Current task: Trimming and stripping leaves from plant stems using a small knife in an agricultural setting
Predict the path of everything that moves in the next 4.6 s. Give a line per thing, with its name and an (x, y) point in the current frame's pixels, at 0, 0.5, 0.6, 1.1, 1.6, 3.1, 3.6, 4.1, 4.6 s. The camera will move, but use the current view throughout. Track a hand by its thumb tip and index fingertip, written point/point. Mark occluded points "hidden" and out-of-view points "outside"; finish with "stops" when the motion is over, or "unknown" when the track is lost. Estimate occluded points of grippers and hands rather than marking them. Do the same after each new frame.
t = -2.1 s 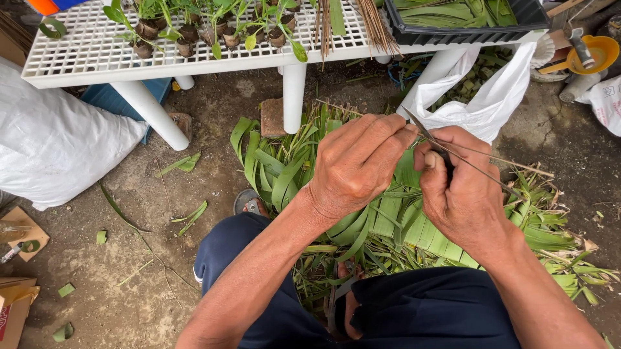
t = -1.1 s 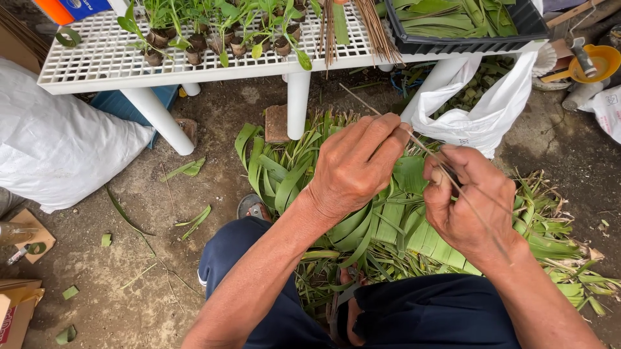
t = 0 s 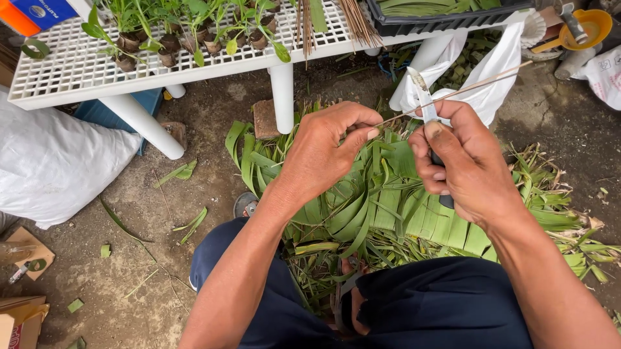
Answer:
small black-handled knife: (433, 131) (419, 131) (419, 131) (416, 135) (426, 122) (420, 126) (430, 151) (443, 129) (444, 112)
thin split brown stem: (408, 112) (399, 116) (399, 115) (426, 121) (362, 93) (299, 144) (304, 141) (404, 129) (369, 100)
left hand: (371, 134)/(377, 127) (372, 127)/(377, 122) (373, 128)/(377, 122) (387, 133)/(391, 127) (356, 108)/(358, 103) (382, 126)/(386, 129) (374, 154)/(382, 155) (395, 131)/(402, 131) (364, 104)/(368, 102)
right hand: (429, 130)/(421, 115) (416, 142)/(414, 123) (418, 142)/(416, 120) (414, 145)/(414, 117) (416, 135)/(418, 105) (407, 128)/(407, 134) (406, 154)/(403, 148) (415, 134)/(411, 138) (439, 125)/(422, 121)

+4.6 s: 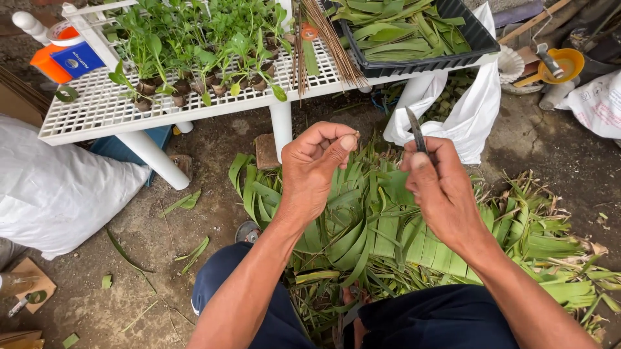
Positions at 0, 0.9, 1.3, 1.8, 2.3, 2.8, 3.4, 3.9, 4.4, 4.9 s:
small black-handled knife: (421, 145) (401, 163) (399, 165) (399, 166) (398, 166) (398, 176) (393, 189) (400, 182) (396, 184) (395, 185)
thin split brown stem: (355, 136) (387, 160) (387, 162) (387, 164) (385, 165) (382, 172) (319, 149) (317, 159) stops
left hand: (351, 140)/(354, 138) (382, 160)/(386, 161) (382, 160)/(385, 164) (381, 160)/(383, 167) (378, 160)/(381, 167) (379, 170)/(379, 177) (374, 173)/(382, 182) (375, 170)/(381, 182) (375, 171)/(376, 186) (372, 170)/(375, 186)
right hand: (417, 156)/(404, 153) (405, 170)/(396, 158) (404, 173)/(396, 160) (403, 175)/(397, 162) (402, 176)/(397, 163) (397, 182)/(396, 168) (398, 192)/(395, 178) (390, 189)/(384, 186) (392, 189)/(389, 182) (394, 190)/(393, 180)

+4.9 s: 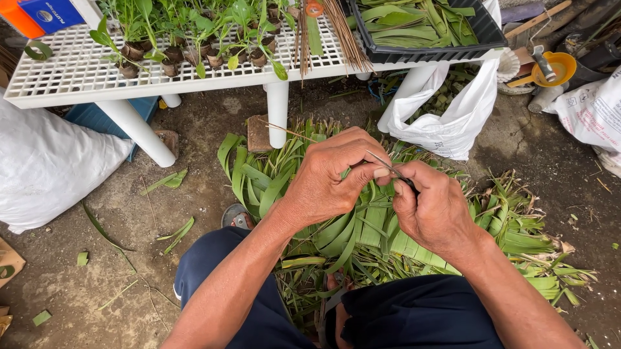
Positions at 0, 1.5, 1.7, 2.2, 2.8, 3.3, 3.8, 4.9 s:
small black-handled knife: (402, 178) (413, 170) (417, 175) (419, 169) (408, 166) (401, 164) (397, 163) (408, 145)
thin split brown stem: (325, 144) (372, 159) (383, 166) (383, 159) (393, 158) (420, 155) (460, 146) (393, 167)
left hand: (384, 162)/(386, 178) (383, 169)/(388, 163) (379, 169)/(385, 166) (372, 167)/(377, 158) (366, 161)/(372, 153) (383, 162)/(384, 161) (383, 159)/(381, 164) (383, 162)/(389, 168)
right hand: (399, 183)/(401, 174) (407, 175)/(411, 167) (410, 180)/(414, 172) (413, 177)/(431, 159) (403, 175)/(411, 163) (397, 174)/(395, 176) (392, 174)/(403, 158) (409, 150)/(424, 133)

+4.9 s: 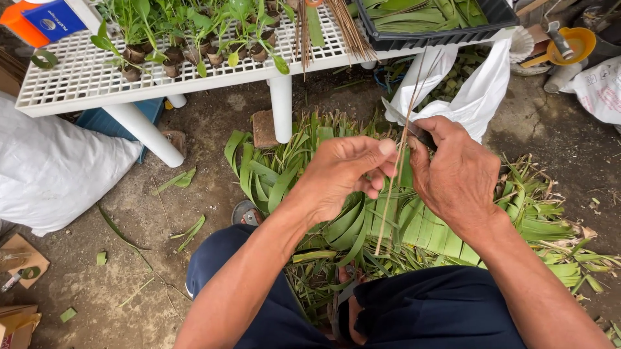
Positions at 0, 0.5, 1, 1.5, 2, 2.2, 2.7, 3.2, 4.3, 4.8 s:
small black-handled knife: (415, 131) (415, 138) (425, 137) (403, 143) (403, 128) (404, 129) (449, 113) (399, 157) (344, 17) (327, 27)
thin split brown stem: (400, 155) (482, 134) (481, 118) (486, 121) (401, 184) (400, 188) (389, 152) (339, 104) hidden hidden
left hand: (389, 150)/(396, 156) (381, 133)/(380, 104) (375, 136)/(385, 137) (382, 137)/(390, 130) (400, 143)/(411, 160) (400, 145)/(406, 160) (394, 158)/(395, 172) (338, 100)/(337, 108) (241, 45)/(247, 40) (246, 47)/(251, 39)
right hand: (417, 137)/(432, 118) (418, 144)/(417, 125) (430, 149)/(421, 131) (408, 151)/(402, 131) (416, 136)/(410, 113) (410, 136)/(414, 111) (449, 123)/(447, 126) (380, 172)/(372, 167) (348, 30)/(352, 36) (325, 52)/(335, 51)

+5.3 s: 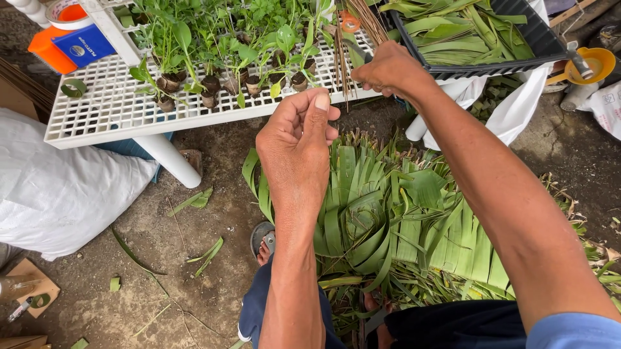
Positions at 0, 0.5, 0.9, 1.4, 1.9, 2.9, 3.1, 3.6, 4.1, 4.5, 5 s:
small black-handled knife: (366, 58) (423, 80) (460, 191) (464, 205) (514, 178) (531, 192) (525, 197) (524, 192) (501, 199) (497, 205) (543, 189)
thin brown stem: hidden (375, 47) (378, 145) (384, 161) (447, 137) (387, 182) (388, 187) (449, 192) (427, 188) (415, 185) (407, 165)
left hand: (324, 103)/(326, 95) (325, 106)/(329, 97) (345, 112)/(342, 97) (338, 116)/(339, 103) (318, 106)/(283, 83) (475, 190)/(475, 191) (478, 194)/(488, 199) (474, 197)/(497, 202) (474, 200)/(489, 203) (479, 202)/(496, 208) (441, 174)/(444, 168)
right hand: (358, 80)/(371, 90) (402, 97)/(402, 103) (434, 213)/(426, 206) (440, 225)/(433, 222) (478, 191)/(474, 188) (485, 195)/(486, 191) (484, 198)/(484, 195) (525, 203)/(497, 187) (517, 212)/(498, 201) (509, 212)/(493, 200) (514, 187)/(503, 188)

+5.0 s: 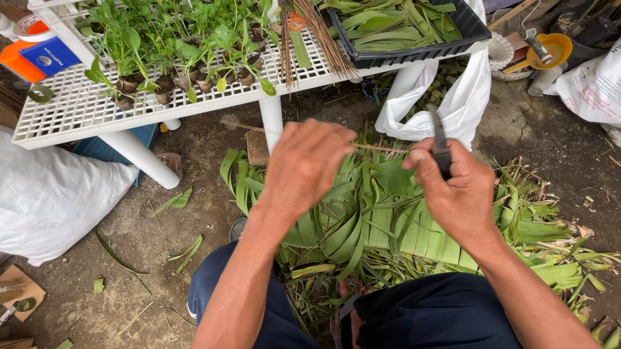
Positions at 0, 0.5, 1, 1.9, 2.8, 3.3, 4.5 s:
small black-handled knife: (441, 152) (465, 139) (408, 159) (345, 39) (305, 82) (319, 80) (384, 173)
thin brown stem: (325, 140) (340, 131) (312, 136) (319, 39) hidden hidden hidden
thin brown stem: hidden hidden hidden hidden (280, 57) (287, 63) (290, 137)
left hand: (350, 144)/(355, 140) (312, 132)/(315, 125) (325, 139)/(330, 140) (203, 91)/(195, 80) (206, 92)/(204, 82) (209, 95)/(207, 85) (216, 94)/(212, 77)
right hand: (418, 152)/(412, 155) (437, 141)/(437, 142) (383, 166)/(386, 166) (351, 59)/(360, 62) (293, 94)/(303, 105) (304, 96)/(309, 100) (365, 193)/(363, 190)

